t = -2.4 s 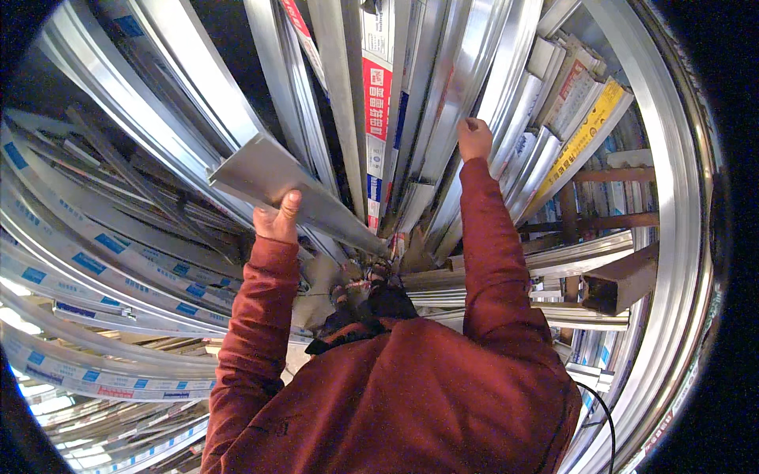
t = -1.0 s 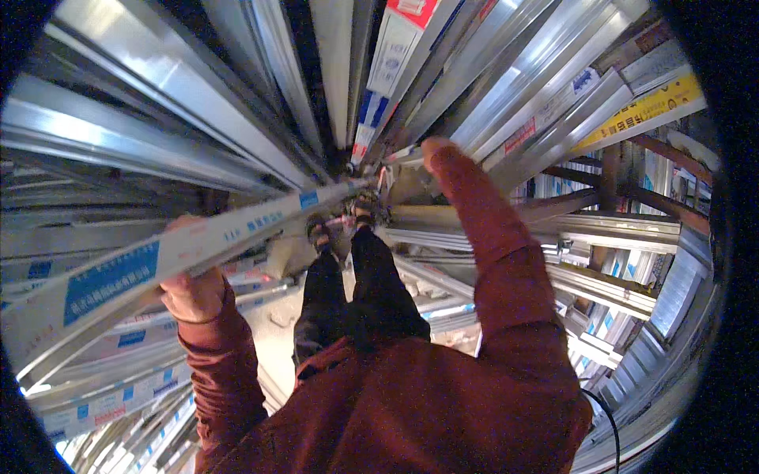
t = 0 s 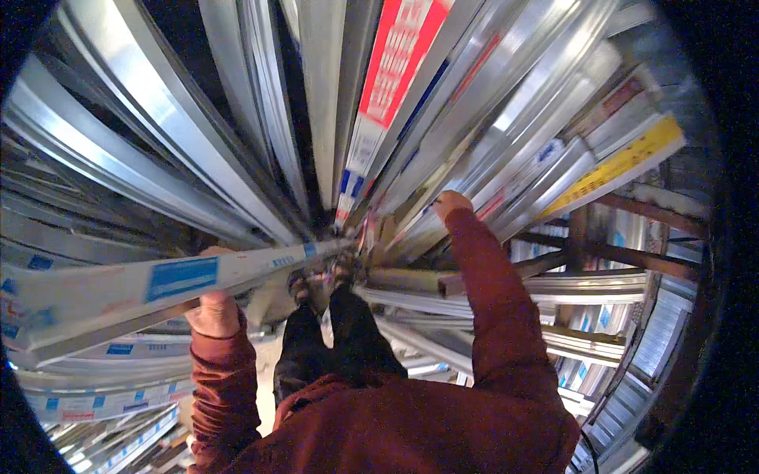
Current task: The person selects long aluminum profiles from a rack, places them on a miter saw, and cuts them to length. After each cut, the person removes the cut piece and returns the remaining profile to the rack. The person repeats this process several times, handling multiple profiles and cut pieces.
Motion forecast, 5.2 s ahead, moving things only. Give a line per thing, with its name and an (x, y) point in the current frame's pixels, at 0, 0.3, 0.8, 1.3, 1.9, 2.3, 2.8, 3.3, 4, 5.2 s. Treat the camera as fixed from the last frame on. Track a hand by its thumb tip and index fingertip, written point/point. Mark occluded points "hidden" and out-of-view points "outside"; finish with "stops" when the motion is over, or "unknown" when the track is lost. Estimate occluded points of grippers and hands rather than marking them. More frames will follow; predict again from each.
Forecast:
aluminum profile with blue-labelled film: (208, 278) (221, 256) (231, 256) (230, 251) (224, 240) (214, 237) (220, 242) (237, 233) (180, 331) (233, 362)
wide silver aluminum profile: hidden hidden hidden (517, 28) (517, 28) (508, 23) (520, 61) (540, 96) (471, 98) (471, 98)
aluminum profile with red and blue labels: (468, 83) (522, 39) (524, 37) (553, 65) (547, 87) (537, 105) stops
short gray aluminum profile: hidden hidden (464, 39) (464, 39) (464, 39) (464, 39) (464, 39) (464, 39) (453, 53) (325, 469)
left hand: (208, 288)/(216, 258) (239, 274)/(228, 238) (247, 276)/(243, 244) (242, 268)/(238, 240) (237, 255)/(228, 225) (230, 255)/(229, 229) (240, 255)/(236, 230) (261, 248)/(253, 224) (221, 348)/(208, 297) (242, 388)/(240, 364)
right hand: (439, 208)/(443, 201) (470, 72)/(527, 74) (465, 62)/(509, 59) (512, 84)/(559, 92) (508, 102)/(551, 113) (476, 52)/(530, 51) (487, 58)/(538, 71) (530, 87)/(574, 112) (450, 32)/(454, 48) (341, 445)/(333, 397)

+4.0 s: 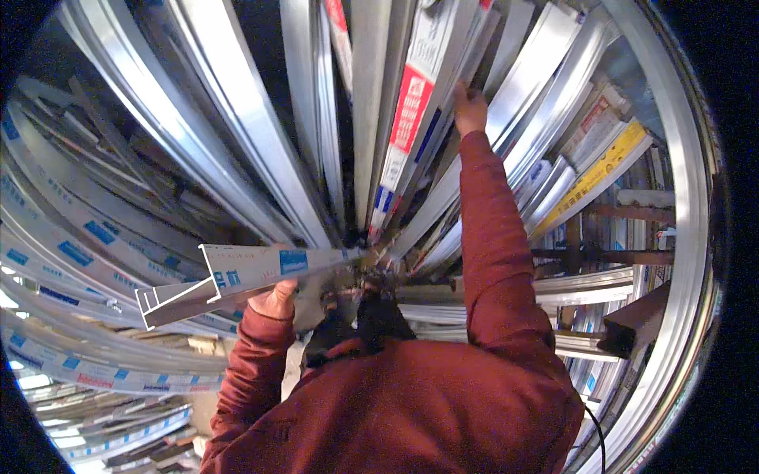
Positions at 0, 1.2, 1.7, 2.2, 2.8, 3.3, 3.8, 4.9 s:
aluminum profile with blue-labelled film: (261, 270) (289, 308) (302, 312) (255, 289) (253, 268) (280, 247) (297, 230) (286, 273)
wide silver aluminum profile: (493, 128) (493, 128) (493, 128) (493, 128) (493, 128) (493, 106) (494, 131) (407, 209)
short gray aluminum profile: (457, 101) (343, 378) (346, 360) (469, 299) (475, 135) (459, 109) stops
left hand: (292, 280)/(283, 252) (291, 331)/(292, 313) (303, 335)/(303, 319) (271, 304)/(269, 288) (260, 275)/(251, 261) (294, 256)/(288, 245) (314, 242)/(309, 233) (287, 292)/(287, 274)
right hand: (457, 83)/(462, 94) (367, 357)/(363, 328) (355, 346)/(348, 318) (498, 276)/(492, 272) (489, 104)/(488, 114) (507, 109)/(517, 112) (500, 147)/(501, 150) (343, 313)/(335, 292)

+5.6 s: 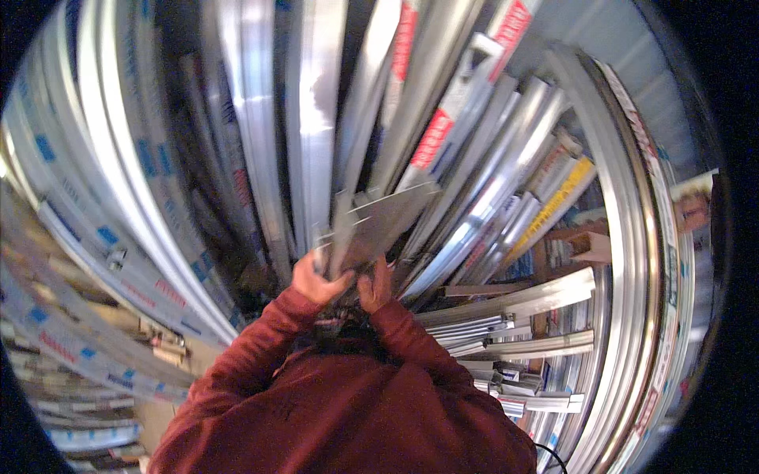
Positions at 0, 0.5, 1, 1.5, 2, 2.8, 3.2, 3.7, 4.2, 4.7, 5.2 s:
aluminum profile with blue-labelled film: (327, 255) (284, 263) (281, 263) (274, 262) (274, 261) (268, 260) (273, 248) (298, 259) (249, 251) (232, 255) hidden
wide silver aluminum profile: (371, 231) (270, 251) (262, 240) (249, 240) (234, 240) (245, 240) (270, 209) (333, 221) (267, 213) (217, 227) (207, 271)
aluminum profile with red and blue labels: (492, 196) (504, 172) (495, 166) (468, 147) (457, 186) (468, 163) (477, 205) (387, 197) (482, 205) (480, 153) (439, 180)
long silver aluminum profile: hidden hidden hidden (510, 144) (508, 156) (482, 197) stops
left hand: (351, 275)/(337, 249) (319, 263)/(305, 247) (315, 258)/(289, 234) (308, 256)/(283, 234) (304, 251)/(280, 232) (309, 249)/(294, 238) (320, 258)/(306, 254) (328, 293)/(314, 266) (287, 266)/(272, 249) (264, 247)/(258, 244) (231, 267)/(225, 262)
right hand: (360, 273)/(371, 251) (490, 178)/(520, 183) (477, 179)/(500, 179) (478, 156)/(495, 160) (493, 152)/(520, 157) (450, 171)/(475, 171) (442, 215)/(474, 203) (319, 295)/(352, 262) (429, 230)/(473, 227) (460, 154)/(481, 153) (441, 263)/(444, 260)

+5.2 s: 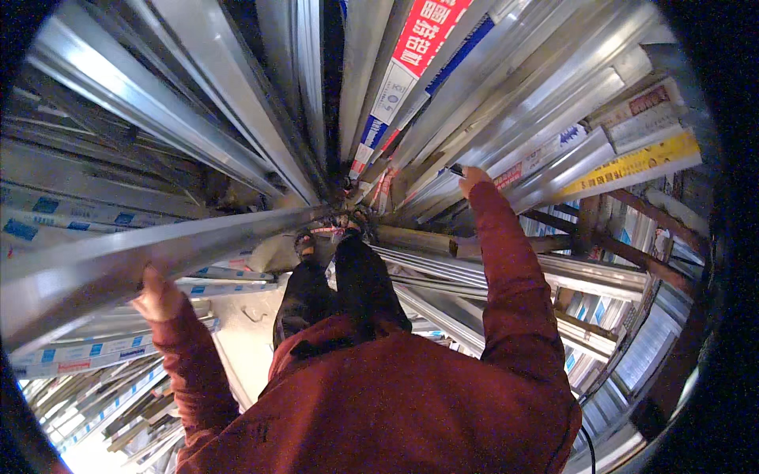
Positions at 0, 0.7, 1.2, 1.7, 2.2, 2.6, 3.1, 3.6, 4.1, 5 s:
aluminum profile with blue-labelled film: hidden hidden hidden hidden (142, 257) (142, 246) (155, 258) (172, 273) (183, 257) (220, 325)
wide silver aluminum profile: (142, 261) (168, 247) (163, 260) (141, 249) (137, 227) (138, 212) (131, 206) (179, 244) (192, 230) (232, 326)
long silver aluminum profile: (534, 101) (534, 101) (534, 101) (534, 101) (553, 81) (516, 70) (501, 124) (356, 216) (367, 183) (337, 219)
small aluminum offcut: (433, 187) (424, 197) (407, 169) (406, 156) (406, 156) (406, 156) hidden hidden hidden hidden
left hand: (150, 270)/(148, 257) (118, 283)/(120, 262) (118, 290)/(117, 267) (141, 258)/(131, 241) (151, 238)/(148, 227) (150, 224)/(151, 214) (191, 242)/(190, 246) (213, 320)/(199, 269) (222, 316)/(205, 251) (253, 348)/(219, 322)
right hand: (461, 180)/(465, 176) (445, 197)/(447, 192) (430, 171)/(433, 163) (509, 102)/(527, 101) (533, 94)/(536, 98) (487, 112)/(502, 128) (486, 231)/(487, 213) (259, 338)/(247, 292) (268, 324)/(273, 272) (274, 291)/(274, 254)

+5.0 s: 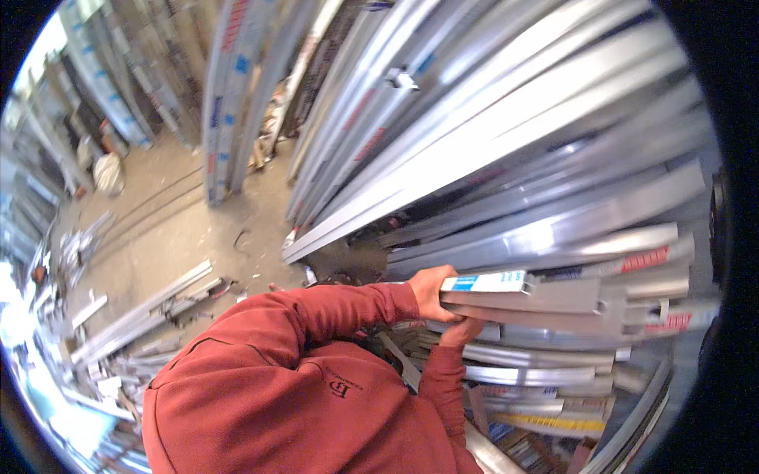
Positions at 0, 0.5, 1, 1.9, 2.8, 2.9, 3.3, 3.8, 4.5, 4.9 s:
aluminum profile with blue-labelled film: (457, 284) (368, 222) (175, 199) (113, 247) (70, 273) (66, 278) (54, 293) (39, 306) (28, 302) (36, 311)
wide silver aluminum profile: (486, 300) (301, 247) (118, 222) (80, 235) (47, 268) (43, 272) (36, 289) (26, 306) stops
long silver aluminum profile: (504, 319) (445, 235) (190, 179) (102, 216) (61, 253) (57, 260) (45, 275) (34, 295) (25, 300) (32, 313)
left hand: (455, 315)/(456, 282) (302, 303)/(292, 234) (134, 266)/(116, 234) (98, 265)/(106, 278) (53, 283)/(59, 292) (48, 287)/(56, 295) (41, 302)/(47, 309) (29, 313)/(32, 319) (18, 310)/(20, 311) (23, 313)/(24, 311)
right hand: (466, 306)/(472, 294) (348, 275)/(356, 253) (152, 240)/(162, 216) (67, 215)/(76, 225) (40, 254)/(47, 262) (35, 259)/(43, 266) (28, 277)/(34, 282) (18, 286)/(22, 291) (13, 292)/(16, 291) (18, 300)/(21, 297)

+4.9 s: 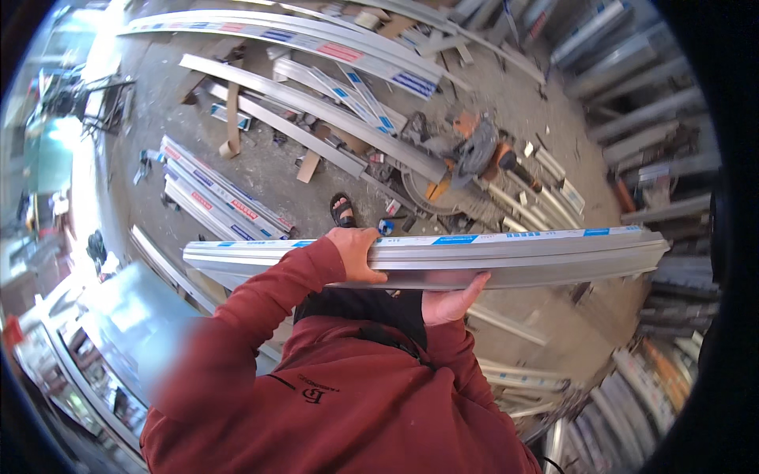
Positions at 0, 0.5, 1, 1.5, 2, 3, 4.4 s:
aluminum profile with blue-labelled film: (397, 242) (379, 234) (389, 226) (393, 207) (400, 224) stops
wide silver aluminum profile: (409, 257) (396, 233) (399, 228) (392, 222) (389, 234) (443, 222) (490, 215)
long silver aluminum profile: (421, 277) (402, 243) (400, 236) (392, 235) (391, 243) (440, 231) (481, 235)
plain silver aluminum profile: (320, 109) (320, 109) (320, 109) (320, 109) (355, 128) (287, 130) (287, 130)
left hand: (383, 276)/(370, 243) (365, 226)/(363, 207) (388, 225)/(386, 210) (390, 209)/(392, 196) (369, 144)/(379, 127) (355, 188)/(377, 169) (431, 212)/(447, 199)
right hand: (492, 277)/(483, 245) (477, 273)/(470, 256) (461, 268)/(454, 258) (460, 270)/(456, 262) (471, 282)/(469, 269) (503, 272)/(501, 260) (501, 253)/(502, 250)

